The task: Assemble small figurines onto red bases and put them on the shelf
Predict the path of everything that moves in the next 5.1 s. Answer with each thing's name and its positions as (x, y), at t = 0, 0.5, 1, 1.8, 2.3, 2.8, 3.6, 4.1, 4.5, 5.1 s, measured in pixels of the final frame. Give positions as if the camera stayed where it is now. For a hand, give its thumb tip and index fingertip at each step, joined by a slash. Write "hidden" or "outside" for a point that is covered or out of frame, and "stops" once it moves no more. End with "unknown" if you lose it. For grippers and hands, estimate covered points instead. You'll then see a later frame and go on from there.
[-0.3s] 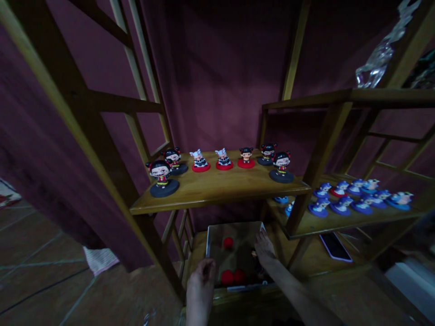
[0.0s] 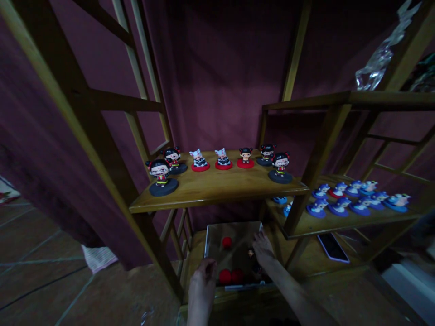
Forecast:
small black-haired figurine: hidden (255, 245) (253, 248) (236, 257) (221, 258) (218, 255) (215, 256) (219, 254) stops
round red base: (227, 242) (227, 242) (227, 242) (227, 242) (227, 242) (227, 242) (224, 246) (239, 270) (228, 266) (203, 265)
left hand: (214, 265)/(217, 265) (210, 285)/(210, 286) (207, 287)/(209, 287) (237, 262)/(234, 257) (220, 265)/(216, 259) (216, 265)/(213, 259) (216, 264)/(212, 259) (229, 269)/(226, 266) (229, 272)/(225, 265) (206, 266)/(202, 264)
right hand: (256, 246)/(250, 243) (258, 248)/(251, 243) (254, 251)/(249, 246) (239, 263)/(232, 257) (255, 242)/(250, 239) (249, 256)/(244, 251) (226, 250)/(220, 248) (241, 269)/(236, 262) (236, 270)/(227, 253) (242, 252)/(237, 250)

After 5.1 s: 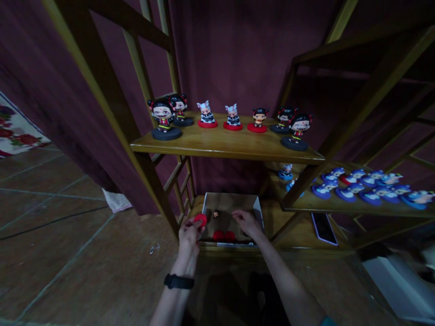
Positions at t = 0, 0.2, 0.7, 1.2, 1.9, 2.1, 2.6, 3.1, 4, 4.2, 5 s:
small dark figurine with hair buns: (247, 232) (247, 232) (247, 232) (240, 228) (229, 223) (227, 221) (227, 220) (226, 219) stops
round red base: (200, 220) (201, 220) (197, 222) (201, 222) (212, 224) (216, 224) (218, 224) (219, 223) (218, 221) stops
left hand: (202, 221)/(198, 219) (203, 223)/(199, 218) (197, 225)/(195, 221) (200, 225)/(198, 221) (212, 228)/(209, 222) (216, 227)/(214, 223) stops
right hand: (236, 217)/(232, 215) (235, 220)/(231, 217) (246, 216)/(242, 215) (242, 233)/(242, 223) (231, 216)/(228, 222) (229, 215)/(227, 220) (230, 214)/(227, 215) (224, 219)/(224, 215) (224, 221)/(224, 217) (224, 220)/(223, 216) (221, 224)/(219, 217)

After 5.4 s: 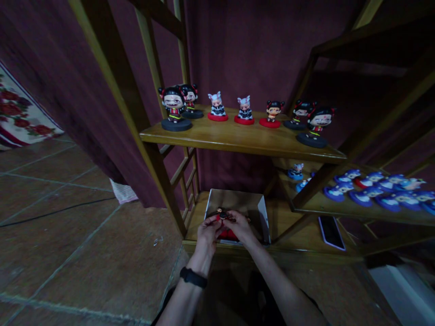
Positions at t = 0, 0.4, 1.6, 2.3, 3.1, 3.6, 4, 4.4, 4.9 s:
small dark figurine with hair buns: (226, 216) (229, 218) (222, 220) (218, 218) (225, 218) (229, 217) (239, 214) (236, 212) (228, 215)
round red base: (219, 218) (220, 216) (223, 215) (220, 225) (220, 223) (222, 221) (234, 217) (232, 216) (222, 218)
left hand: (222, 221)/(219, 217) (223, 220)/(219, 215) (221, 222)/(219, 215) (217, 223)/(217, 221) (220, 226)/(219, 220) (222, 224)/(220, 219) (210, 221)/(209, 216) (209, 221)/(208, 215) (222, 220)/(220, 218)
right hand: (223, 221)/(223, 217) (225, 221)/(224, 216) (224, 223)/(223, 211) (223, 223)/(222, 220) (224, 225)/(223, 218) (226, 222)/(225, 216) (237, 217)/(236, 214) (235, 216)/(233, 213) (226, 220)/(224, 215)

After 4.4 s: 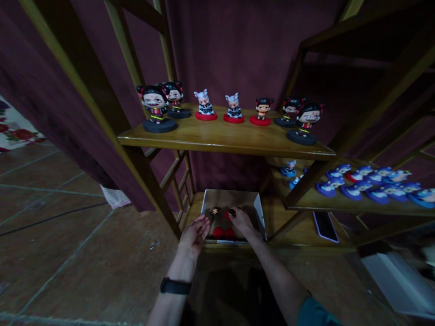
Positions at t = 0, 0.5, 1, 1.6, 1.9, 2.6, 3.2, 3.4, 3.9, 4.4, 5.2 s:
small dark figurine with hair buns: (232, 212) (223, 216) (229, 223) hidden hidden hidden hidden hidden hidden hidden (250, 235)
round red base: (228, 216) (217, 219) (219, 221) (210, 216) (206, 217) (202, 218) (203, 219) (203, 218) (204, 219) (205, 218) (210, 217)
left hand: (204, 222)/(203, 217) (218, 221)/(215, 219) (219, 221)/(218, 220) (212, 218)/(209, 214) (208, 218)/(204, 215) (203, 220)/(199, 217) (203, 222)/(201, 217) (203, 221)/(200, 217) (204, 221)/(201, 217) (203, 222)/(201, 216) (208, 224)/(205, 218)
right hand: (231, 216)/(229, 213) (222, 220)/(220, 216) (228, 225)/(226, 220) (244, 227)/(242, 225) (245, 237)/(242, 235) (233, 231)/(231, 228) (232, 226)/(229, 225) (233, 220)/(229, 219) (219, 236)/(219, 227) (234, 215)/(228, 214) (246, 223)/(241, 220)

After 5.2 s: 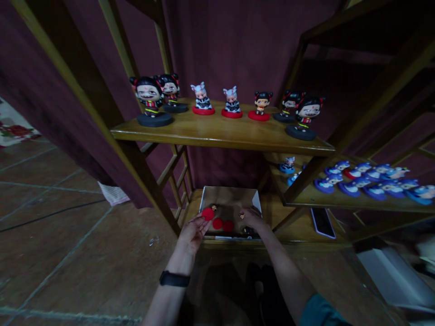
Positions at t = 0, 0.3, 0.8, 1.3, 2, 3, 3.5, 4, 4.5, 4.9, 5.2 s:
small black-haired figurine: (242, 215) (229, 210) (220, 214) (220, 216) (220, 215) (213, 212) (214, 212) (216, 218) (217, 216) (214, 212) (213, 213)
round red base: (208, 214) (211, 215) (213, 215) (213, 215) (214, 215) (214, 220) (216, 220) (216, 210) (218, 209) (216, 222) (216, 223)
left hand: (206, 220)/(203, 215) (209, 220)/(207, 215) (215, 219)/(213, 214) (216, 218)/(215, 215) (217, 218)/(215, 216) (214, 217)/(211, 215) (215, 219)/(213, 216) (215, 215)/(212, 210) (216, 215)/(215, 208) (214, 217)/(213, 215) (215, 218)/(214, 215)
right hand: (244, 220)/(239, 216) (228, 214)/(225, 208) (221, 217)/(219, 212) (222, 218)/(218, 213) (221, 217)/(218, 212) (219, 215)/(218, 209) (218, 216)/(217, 213) (221, 215)/(218, 207) (222, 216)/(221, 206) (221, 217)/(220, 212) (218, 218)/(219, 212)

